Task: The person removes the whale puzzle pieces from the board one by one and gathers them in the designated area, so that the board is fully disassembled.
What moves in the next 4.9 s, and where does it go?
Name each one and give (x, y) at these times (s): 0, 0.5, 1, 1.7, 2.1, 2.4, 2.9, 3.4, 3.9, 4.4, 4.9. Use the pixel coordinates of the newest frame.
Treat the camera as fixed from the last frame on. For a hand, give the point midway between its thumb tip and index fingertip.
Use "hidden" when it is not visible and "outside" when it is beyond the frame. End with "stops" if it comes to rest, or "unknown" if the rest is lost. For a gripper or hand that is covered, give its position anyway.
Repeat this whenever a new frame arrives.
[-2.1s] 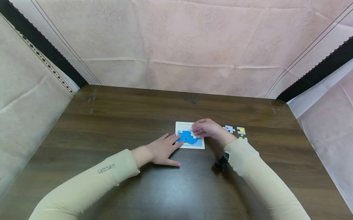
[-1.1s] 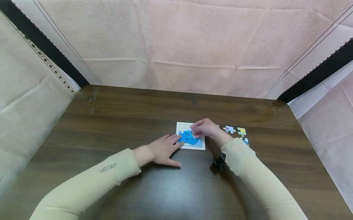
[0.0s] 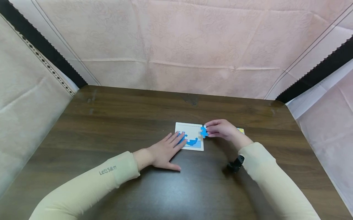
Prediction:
blue center puzzle piece: (204, 131) (224, 133) (229, 141) stops
blue whale-head edge puzzle piece: (181, 135) (181, 135) (181, 135) (181, 135) (181, 135) (181, 135) (181, 135) (181, 135) (181, 135) (174, 132) (173, 131)
right hand: (204, 127) (224, 128) (229, 137) (227, 134) (208, 127) (192, 128) (184, 128) (183, 128) (179, 132) (176, 129) (175, 132)

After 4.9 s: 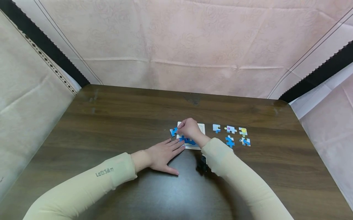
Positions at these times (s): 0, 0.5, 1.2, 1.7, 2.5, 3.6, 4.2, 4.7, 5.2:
blue whale-head edge puzzle piece: (174, 132) (175, 131) (183, 128) (198, 124) (216, 134) (217, 141) stops
right hand: (176, 131) (178, 132) (185, 125) (201, 122) (218, 132) (220, 137) (203, 133) (196, 133) (195, 133)

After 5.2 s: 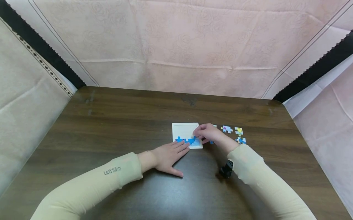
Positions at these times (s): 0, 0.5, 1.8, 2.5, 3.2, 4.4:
light blue whale-tail corner puzzle piece: (195, 142) (195, 141) (200, 138) (224, 140) (242, 149) (245, 151)
right hand: (192, 133) (193, 135) (201, 134) (225, 135) (242, 144) (246, 150)

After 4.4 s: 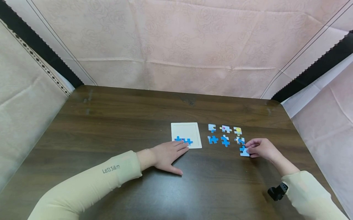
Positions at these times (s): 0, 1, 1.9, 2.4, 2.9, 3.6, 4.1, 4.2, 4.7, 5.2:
blue whale-belly edge puzzle piece: (188, 142) (188, 142) (188, 142) (186, 142) (187, 142) (190, 141) (201, 142) (204, 143) (217, 144) (226, 150)
right hand: (245, 150) (241, 146) (193, 134) (188, 136) (187, 137) (191, 139) (203, 139) (205, 140) (216, 141) (226, 147)

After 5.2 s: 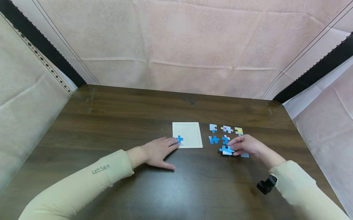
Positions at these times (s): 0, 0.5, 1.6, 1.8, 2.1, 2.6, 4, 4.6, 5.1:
blue whale-chin corner puzzle piece: (180, 140) (180, 140) (180, 140) (180, 140) (180, 140) (179, 141) (199, 139) (211, 145) (216, 151)
right hand: (227, 147) (229, 149) (208, 139) (198, 135) (187, 133) (180, 134) (199, 136) (211, 142) (216, 147)

